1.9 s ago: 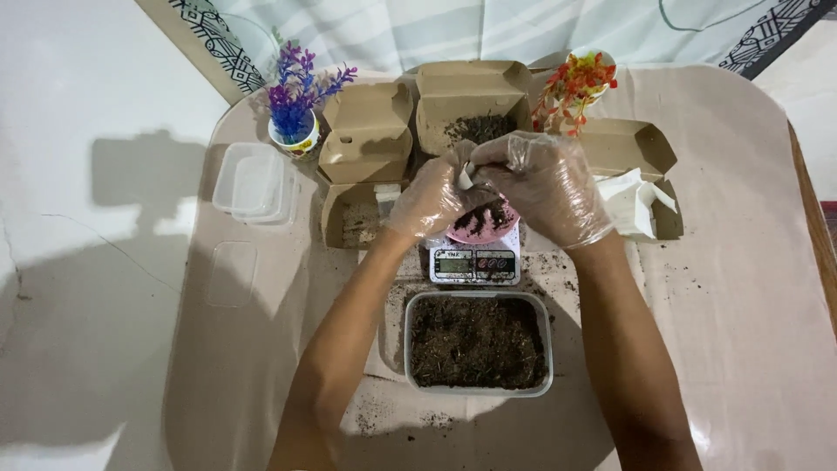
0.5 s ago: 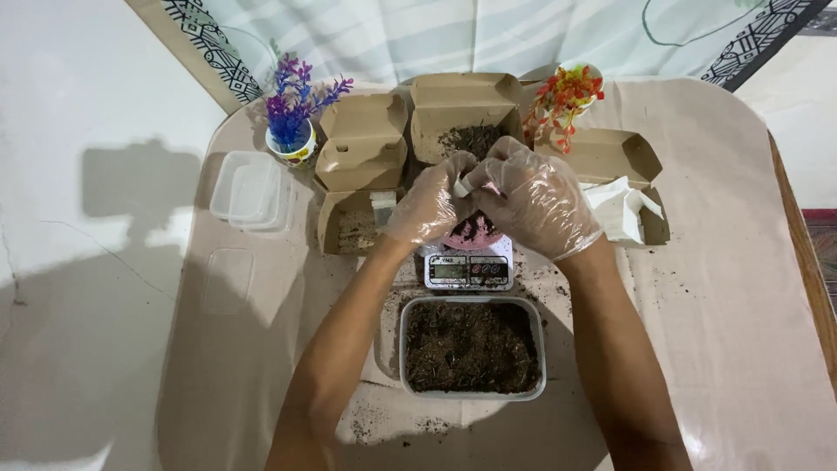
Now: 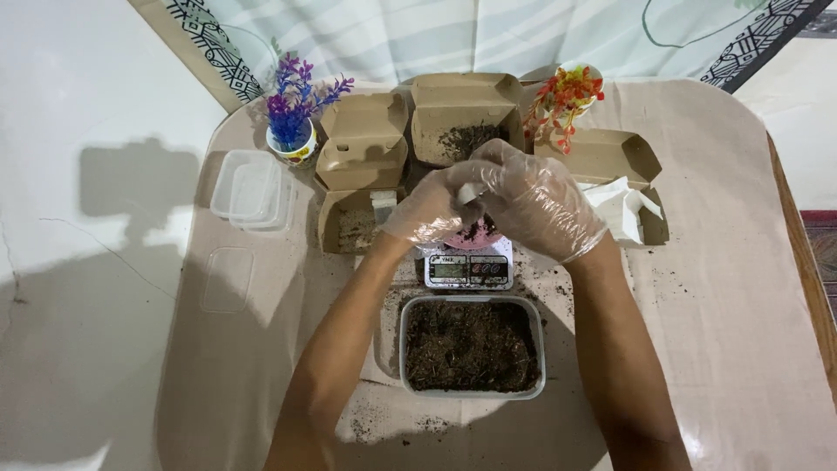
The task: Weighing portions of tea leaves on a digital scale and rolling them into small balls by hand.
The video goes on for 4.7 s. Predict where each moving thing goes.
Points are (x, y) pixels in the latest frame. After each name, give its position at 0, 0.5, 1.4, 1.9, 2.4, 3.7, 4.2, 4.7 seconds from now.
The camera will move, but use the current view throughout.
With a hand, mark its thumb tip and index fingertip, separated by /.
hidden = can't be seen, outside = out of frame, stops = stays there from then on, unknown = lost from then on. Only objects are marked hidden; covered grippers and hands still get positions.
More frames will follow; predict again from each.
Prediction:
small white filled tea bag: (467, 194) (470, 187) (480, 169) (504, 158) (487, 161) (486, 175) (486, 176) (471, 179)
left hand: (470, 214)/(486, 189) (491, 220)/(499, 186) (496, 197)/(499, 179) (470, 188)/(485, 176) (495, 174)/(491, 163) (474, 162)/(477, 157) (489, 168)/(492, 162) (463, 169)/(458, 170)
right hand: (478, 184)/(462, 170) (486, 184)/(485, 183) (492, 159)/(493, 152) (512, 147)/(510, 145) (494, 151)/(498, 153) (509, 158)/(494, 147) (493, 161)/(493, 155) (486, 172)/(481, 162)

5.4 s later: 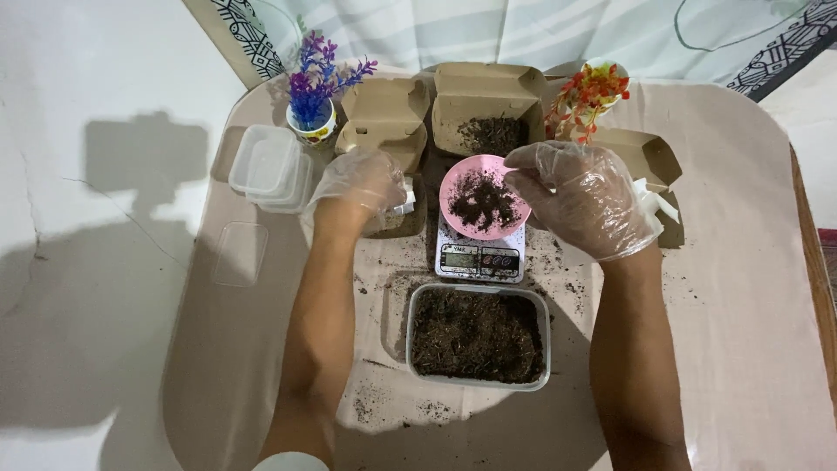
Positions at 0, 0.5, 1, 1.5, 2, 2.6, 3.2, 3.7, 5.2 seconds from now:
small white filled tea bag: (404, 200) (373, 199) (375, 195) (382, 188) hidden hidden hidden (377, 175) (339, 154)
small white filled tea bag: hidden hidden hidden hidden (380, 216) (380, 216) (380, 216) (380, 216) (363, 209)
left hand: (401, 201)/(393, 193) (370, 182)/(361, 186) (372, 175)/(364, 181) (374, 169)/(362, 173) (392, 189)/(390, 183) (405, 191)/(397, 191) (391, 188)/(386, 191) (371, 166)/(362, 169) (317, 149)/(325, 157)
right hand: (514, 175)/(510, 163) (514, 174)/(509, 166) (512, 183)/(507, 168) (516, 181)/(506, 168) (515, 183)/(506, 169) (513, 185)/(507, 171) (511, 184)/(504, 169) (506, 189)/(500, 173) (368, 199)/(372, 199)

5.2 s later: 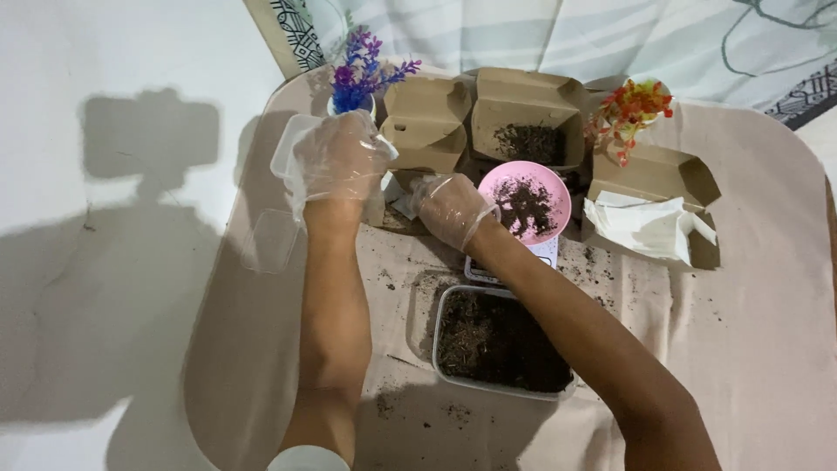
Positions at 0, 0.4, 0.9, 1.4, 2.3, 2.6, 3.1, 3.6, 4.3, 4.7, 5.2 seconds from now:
small white filled tea bag: (388, 149) (387, 151) (383, 145) (397, 148) (405, 152) stops
small white filled tea bag: (405, 205) (403, 202) (397, 169) hidden hidden hidden hidden hidden hidden hidden hidden
left hand: (369, 142)/(374, 151) (376, 147)/(368, 150) (372, 141)/(362, 142) (389, 144)/(383, 145) (398, 147)/(389, 148) stops
right hand: (409, 195)/(413, 196) (408, 192)/(417, 197) (401, 200)/(396, 163) (414, 200)/(423, 202) (422, 194)/(432, 210) (416, 205)/(428, 220) (411, 208)/(423, 216) (405, 211)/(420, 213) (405, 200)/(418, 203) stops

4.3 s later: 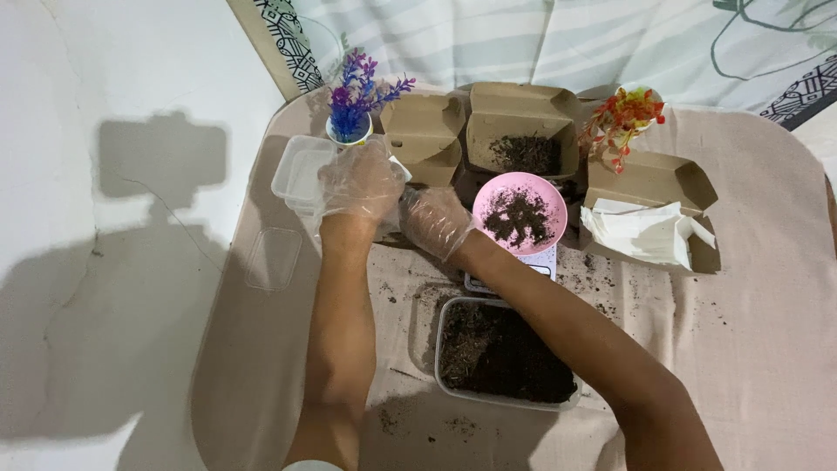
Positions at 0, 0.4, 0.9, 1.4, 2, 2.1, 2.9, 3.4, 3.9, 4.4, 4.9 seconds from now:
small white filled tea bag: (400, 170) (400, 171) (400, 171) (395, 170) (395, 187) (395, 189) (395, 204) stops
portion of dark tea leaves: hidden hidden hidden hidden hidden hidden hidden hidden hidden (491, 348) (514, 350)
left hand: (392, 166)/(386, 168) (392, 166)/(387, 168) (391, 168)/(386, 171) (386, 158)/(383, 167) (391, 185)/(377, 188) (389, 178)/(379, 187) (386, 168)/(377, 170) (383, 166)/(381, 172) (454, 177)/(439, 169) (493, 288)/(493, 280) (508, 373)/(496, 346)
right hand: (402, 215)/(415, 218) (402, 212)/(420, 217) (390, 212)/(416, 220) (398, 230)/(413, 221) (420, 211)/(438, 201) (416, 208)/(433, 201) (424, 182)/(431, 194) (487, 177)/(493, 185) (502, 305)/(509, 301) (505, 383)/(492, 351) (520, 363)/(521, 352)

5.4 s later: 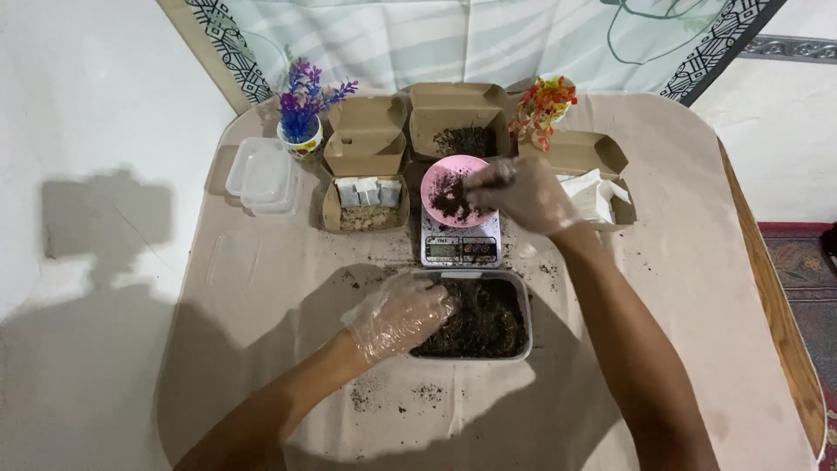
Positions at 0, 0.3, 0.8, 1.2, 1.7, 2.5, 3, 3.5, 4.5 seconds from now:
left hand: (444, 316)/(432, 305) (437, 283)/(431, 282) (448, 211)/(438, 202) (462, 195)/(458, 180) (454, 184)/(461, 185) (458, 172)/(459, 170) (457, 169)/(444, 168) (454, 165)/(437, 173) (473, 153)/(472, 151)
right hand: (466, 198)/(466, 190) (467, 171)/(462, 162) (468, 179)/(459, 162) (474, 179)/(467, 172) (478, 176)/(469, 167) (470, 171)/(468, 162) (462, 167)/(460, 158) (459, 164)/(455, 155) (476, 148)/(473, 148)

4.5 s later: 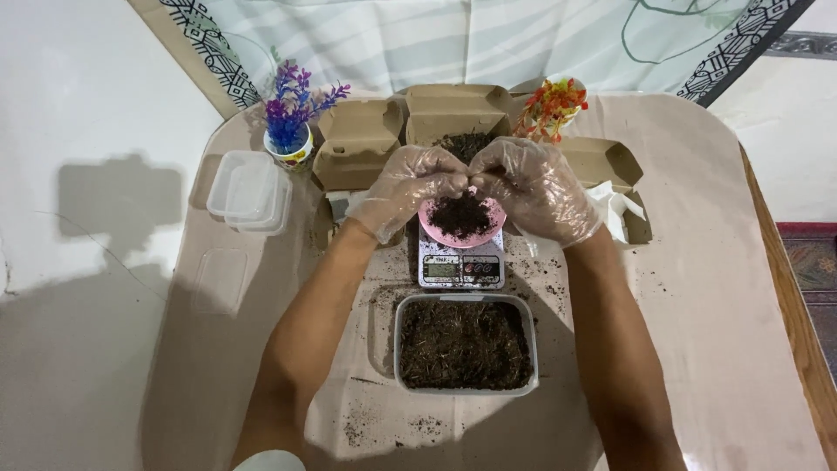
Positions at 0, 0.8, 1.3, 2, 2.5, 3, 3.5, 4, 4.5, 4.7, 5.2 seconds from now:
left hand: (473, 178)/(471, 176) (450, 201)/(449, 192) (442, 220)/(439, 209) (444, 216)/(441, 209) (444, 212)/(441, 206) (441, 215)/(439, 210) (442, 211)/(440, 205) (436, 215)/(437, 213) (442, 214)/(448, 217) (442, 212)/(447, 209) (445, 218)/(445, 214)
right hand: (476, 172)/(473, 172) (485, 182)/(483, 178) (461, 215)/(482, 205) (489, 164)/(492, 157) (484, 179)/(485, 177) (467, 216)/(486, 203) (460, 209)/(481, 201) (465, 201)/(484, 198) (460, 222)/(478, 206) (471, 210)/(481, 204) (471, 186)/(482, 192)

